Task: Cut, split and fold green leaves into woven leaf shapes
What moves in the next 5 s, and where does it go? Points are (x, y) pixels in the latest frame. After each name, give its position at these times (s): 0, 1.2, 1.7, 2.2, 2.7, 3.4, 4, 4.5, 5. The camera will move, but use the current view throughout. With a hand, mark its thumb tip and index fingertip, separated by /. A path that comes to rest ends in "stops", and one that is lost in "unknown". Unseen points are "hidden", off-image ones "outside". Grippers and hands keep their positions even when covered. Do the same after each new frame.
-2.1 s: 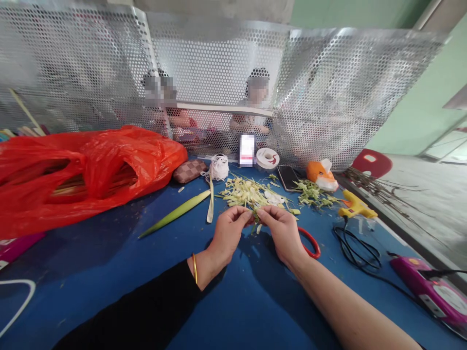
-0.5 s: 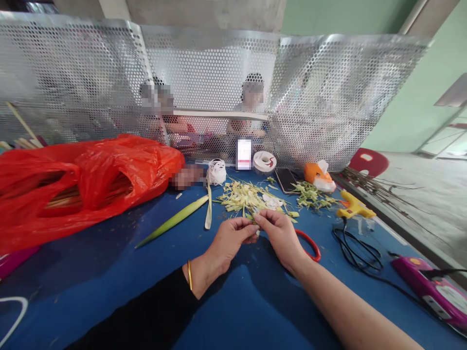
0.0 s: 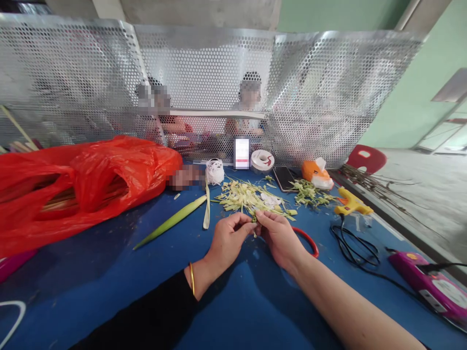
small green woven leaf piece: (255, 221) (250, 219) (252, 219) (252, 221) (250, 219) (249, 219) (247, 220) (245, 220) (251, 219)
left hand: (256, 224)/(256, 231) (254, 220)/(253, 228) (256, 220)/(256, 229) (251, 217)/(256, 224) (253, 226)/(253, 235) (247, 212)/(247, 213) (252, 217)/(251, 218) (250, 216)/(248, 220) (250, 215)/(248, 215)
right hand: (254, 210)/(257, 225) (250, 217)/(256, 222) (252, 214)/(257, 225) (253, 212)/(254, 221) (251, 215)/(255, 227) (259, 205)/(255, 211) (244, 225)/(247, 239) (243, 225)/(242, 235) (260, 209)/(258, 211)

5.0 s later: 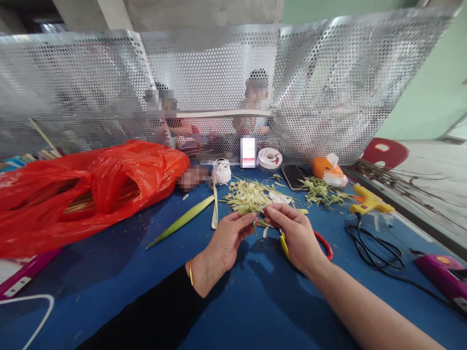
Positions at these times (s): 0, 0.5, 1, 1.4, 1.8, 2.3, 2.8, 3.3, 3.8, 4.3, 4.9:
small green woven leaf piece: (259, 219) (260, 216) (261, 219) (259, 224) (263, 225) (252, 219) (251, 221) stops
left hand: (258, 214)/(256, 214) (262, 220)/(258, 216) (260, 217)/(259, 218) (257, 217)/(255, 221) (265, 224)/(262, 227) (255, 211)/(251, 216) (257, 213)/(253, 220) (256, 214)/(253, 219) (258, 214)/(253, 218) (257, 216)/(253, 219) (256, 213)/(253, 218)
right hand: (268, 208)/(266, 210) (264, 212)/(266, 216) (261, 214)/(264, 219) (259, 215)/(262, 226) (262, 213)/(265, 222) (252, 222)/(252, 231) (251, 224)/(252, 233) (251, 224)/(250, 229) (252, 225)/(252, 231) (259, 227)/(255, 234) (258, 227)/(256, 234)

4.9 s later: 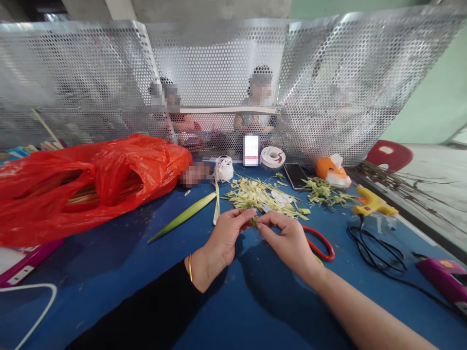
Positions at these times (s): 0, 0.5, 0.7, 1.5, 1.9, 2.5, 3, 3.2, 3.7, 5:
left hand: (260, 210)/(256, 215) (263, 215)/(257, 218) (262, 215)/(258, 222) (263, 216)/(258, 224) (257, 210)/(252, 217) (258, 211)/(254, 216) (259, 212)/(253, 217) (261, 214)/(255, 218) (263, 217)/(256, 218) (261, 218)/(258, 215)

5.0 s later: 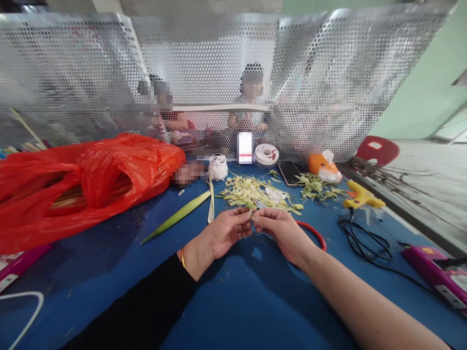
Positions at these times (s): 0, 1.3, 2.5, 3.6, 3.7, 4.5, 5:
left hand: (254, 215)/(252, 212) (258, 217)/(249, 223) (255, 216)/(248, 221) (256, 216)/(248, 220) (255, 216)/(248, 221) (258, 224)/(255, 232) (262, 225)/(256, 231)
right hand: (251, 218)/(254, 223) (251, 223)/(253, 231) (249, 222)/(253, 233) (253, 217)/(256, 226) (254, 213)/(256, 220) stops

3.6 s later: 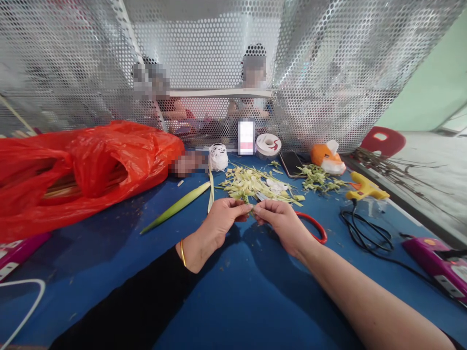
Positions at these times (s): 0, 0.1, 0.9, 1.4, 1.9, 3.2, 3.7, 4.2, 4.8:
left hand: (257, 207)/(248, 211) (256, 207)/(248, 212) (258, 215)/(255, 222) (263, 216)/(256, 221) (261, 218)/(255, 224) (256, 220)/(253, 226) (257, 222)/(254, 227) (258, 201)/(260, 218) (258, 214)/(260, 210)
right hand: (253, 207)/(257, 216) (255, 203)/(256, 211) (252, 208)/(256, 214) (252, 210)/(254, 211) (253, 207)/(257, 212) (251, 212)/(259, 214) (254, 212)/(263, 213) (258, 207)/(271, 210) (258, 203)/(266, 208)

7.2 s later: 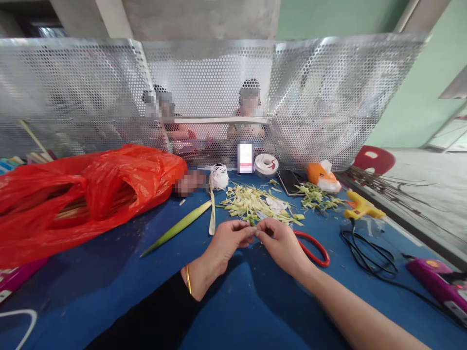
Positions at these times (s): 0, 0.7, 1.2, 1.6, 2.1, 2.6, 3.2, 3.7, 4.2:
left hand: (261, 229)/(255, 231) (259, 229)/(254, 231) (257, 229)/(250, 229) (256, 229)/(250, 229) (255, 227)/(248, 226) (258, 227)/(250, 229) (258, 230)/(252, 230) (261, 233)/(258, 234) (254, 231)/(258, 241)
right hand: (258, 232)/(259, 238) (259, 231)/(259, 238) (255, 233)/(258, 241) (254, 234)/(258, 242) (256, 227)/(262, 239) (257, 222)/(255, 235) (256, 231)/(260, 238) (253, 228)/(251, 229) (254, 228)/(258, 231)

